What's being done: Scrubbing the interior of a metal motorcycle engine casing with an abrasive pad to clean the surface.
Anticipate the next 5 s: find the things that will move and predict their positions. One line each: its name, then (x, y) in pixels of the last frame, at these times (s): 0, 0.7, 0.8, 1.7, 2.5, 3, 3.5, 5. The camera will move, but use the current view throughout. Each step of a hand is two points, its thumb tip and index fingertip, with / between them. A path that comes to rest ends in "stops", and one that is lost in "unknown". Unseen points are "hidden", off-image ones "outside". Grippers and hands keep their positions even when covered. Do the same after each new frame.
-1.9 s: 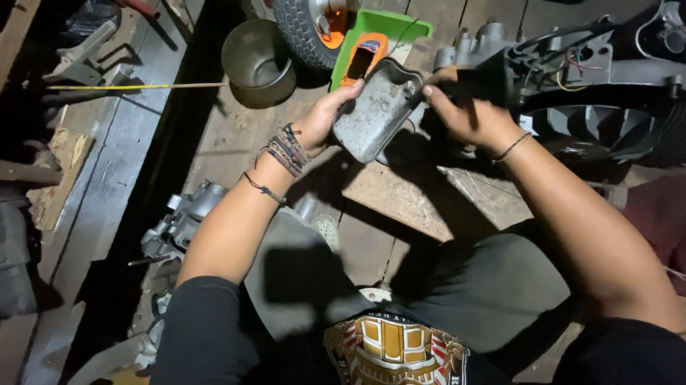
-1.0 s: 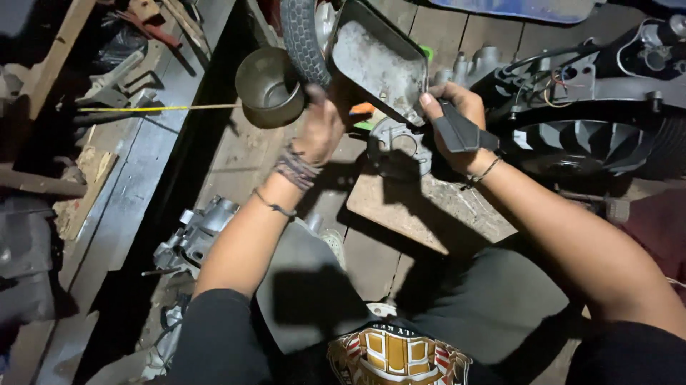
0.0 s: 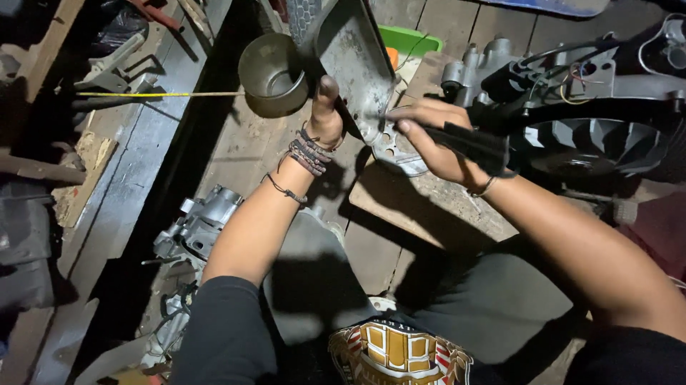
flat black pointed scrubbing tool: (463, 141) (441, 173) (430, 183) (421, 191) (432, 181) (418, 187) (418, 182) (447, 169)
left hand: (324, 83)/(336, 98) (308, 75)/(356, 46) (305, 72)/(352, 47) (293, 81)/(319, 48) (302, 84)/(308, 53) (316, 78)/(331, 54) (301, 69)/(313, 39) (289, 86)/(304, 56)
right hand: (403, 123)/(388, 118) (398, 132)/(391, 126) (393, 148)/(384, 135) (384, 159)/(374, 139) (392, 145)/(378, 135) (373, 155)/(363, 151) (377, 140)/(368, 134) (392, 137)/(384, 137)

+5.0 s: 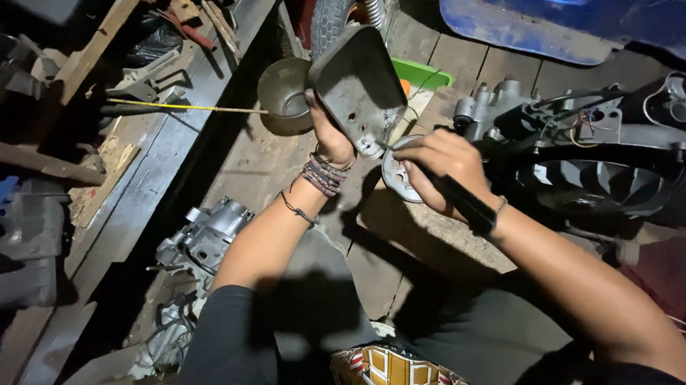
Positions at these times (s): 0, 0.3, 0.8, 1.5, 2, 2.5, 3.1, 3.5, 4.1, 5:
gray metal engine cover: (359, 91) (363, 91) (370, 99) (379, 90) (390, 106) (397, 144) (390, 170) (404, 101) (380, 88) (390, 111)
flat black pointed scrubbing tool: (456, 195) (452, 210) (445, 211) (442, 206) (497, 157) (506, 141) (466, 158) (501, 132) (494, 157) (461, 161)
left hand: (305, 104)/(322, 78) (309, 96)/(329, 71) (335, 100)/(361, 78) (344, 68)/(351, 49) (354, 74)/(394, 72) (402, 110)/(402, 102) (396, 136)/(411, 142) (330, 76)/(384, 73) (346, 83)/(390, 67) (383, 91)/(398, 84)
right hand: (405, 160)/(396, 160) (397, 174)/(388, 173) (396, 172)/(391, 171) (393, 169)/(393, 168) (440, 138)/(433, 136) (454, 123)/(451, 125) (435, 139)/(437, 120) (451, 114)/(446, 118) (444, 127)/(444, 107) (419, 154)/(416, 151)

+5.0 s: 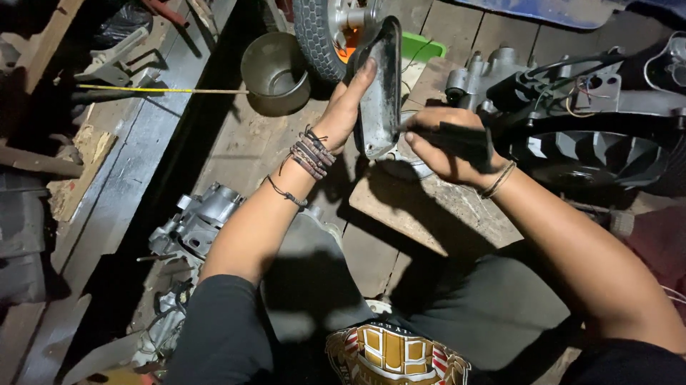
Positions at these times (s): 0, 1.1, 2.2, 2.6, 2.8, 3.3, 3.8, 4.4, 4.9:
gray metal engine cover: (379, 91) (368, 74) (361, 71) (367, 70) (363, 70) (363, 69) (364, 72) (367, 78) (368, 78)
flat black pointed scrubbing tool: (454, 141) (455, 154) (417, 187) (436, 182) (431, 189) (437, 180) (429, 177) stops
left hand: (370, 69)/(387, 61) (341, 68)/(369, 53) (349, 69)/(347, 37) (347, 75)/(358, 55) (347, 71)/(361, 65) (342, 74)/(361, 60) (336, 72)/(348, 54) (340, 74)/(351, 58) (356, 76)/(354, 55)
right hand: (411, 136)/(408, 132) (418, 134)/(410, 120) (402, 147)/(382, 130) (405, 146)/(395, 137) (403, 156)/(400, 148) (408, 150)/(415, 138) (403, 150)/(403, 132) (401, 154)/(398, 132) (393, 146)/(414, 140)

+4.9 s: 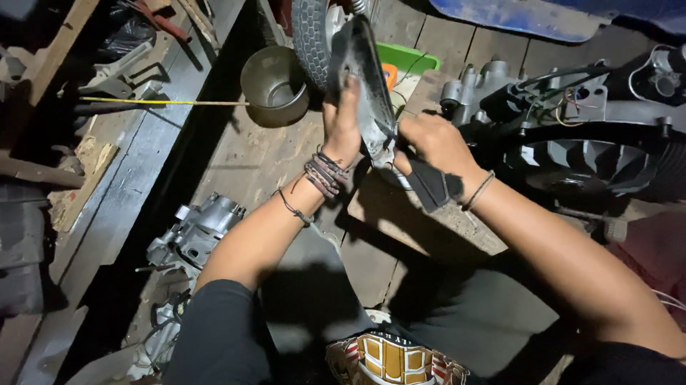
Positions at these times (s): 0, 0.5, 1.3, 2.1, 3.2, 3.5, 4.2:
gray metal engine cover: (367, 88) (368, 89) (366, 89) (366, 89) (381, 96) (382, 99) (375, 90)
flat black pointed scrubbing tool: (428, 181) (429, 175) (429, 183) (434, 181) (433, 177) (444, 169) (451, 171)
left hand: (355, 86)/(353, 66) (356, 82)/(368, 69) (343, 78)/(356, 64) (345, 86)/(353, 64) (363, 49)/(370, 60) (376, 48)/(374, 68) (362, 75)/(360, 62)
right hand: (391, 153)/(411, 147) (402, 154)/(402, 131) (401, 154)/(405, 133) (401, 158)/(398, 132) (402, 155)/(409, 140) (404, 152)/(413, 137) (407, 147)/(420, 146)

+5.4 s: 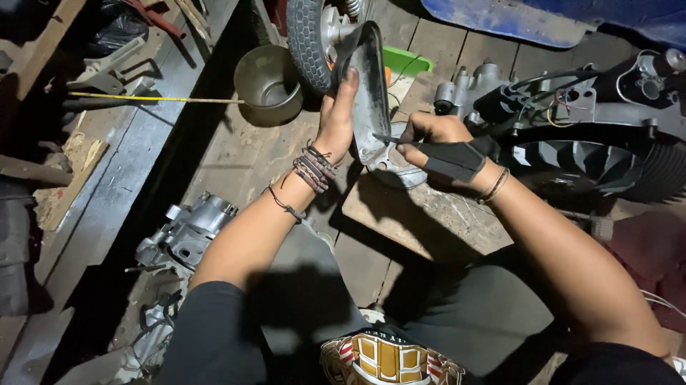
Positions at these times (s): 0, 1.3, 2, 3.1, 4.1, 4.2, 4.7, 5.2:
gray metal engine cover: (367, 96) (369, 98) (377, 119) (381, 145) (365, 88) (353, 86) (348, 92) (345, 96)
flat black pointed scrubbing tool: (447, 158) (423, 198) (442, 167) (471, 154) (442, 162) (448, 161) (452, 180) (450, 188)
left hand: (346, 85)/(358, 73) (369, 80)/(372, 69) (370, 82)/(372, 85) (381, 101)/(398, 127) (362, 114)/(355, 89) (347, 110)/(343, 91) (345, 124)/(339, 94) (348, 113)/(346, 92)
right hand: (407, 151)/(414, 147) (390, 168)/(394, 162) (411, 150)/(412, 125) (430, 130)/(439, 120) (412, 118)/(408, 127) (410, 118)/(406, 117) (399, 145)/(405, 145) (397, 151)/(401, 149)

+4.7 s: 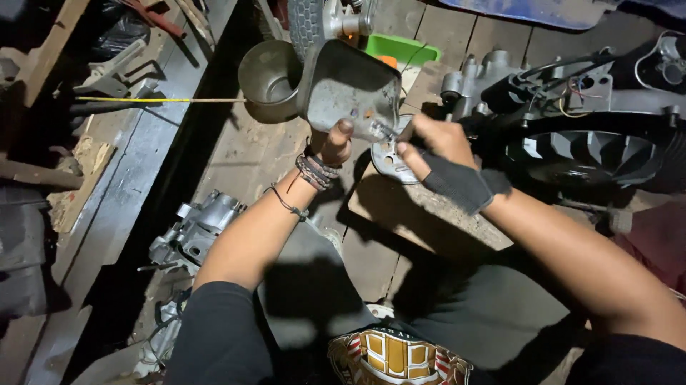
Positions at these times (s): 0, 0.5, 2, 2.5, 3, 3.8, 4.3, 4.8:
gray metal engine cover: (349, 92) (345, 97) (349, 97) (363, 96) (361, 99) (375, 136) (379, 148) (384, 149)
flat black pointed scrubbing tool: (454, 180) (453, 188) (430, 210) (473, 156) (469, 147) (481, 140) (488, 125) (480, 131)
left hand: (347, 124)/(340, 94) (348, 113)/(346, 92) (331, 113)/(332, 86) (343, 84)/(351, 70) (344, 84)/(352, 73) (370, 98)/(379, 88) (393, 96)/(390, 103) (401, 122)/(395, 121)
right hand: (400, 145)/(406, 145) (397, 152)/(402, 149) (377, 177)/(390, 175) (416, 134)/(414, 132) (412, 136)/(412, 134) (425, 122)/(424, 116) (431, 110)/(432, 111) (429, 111)/(432, 109)

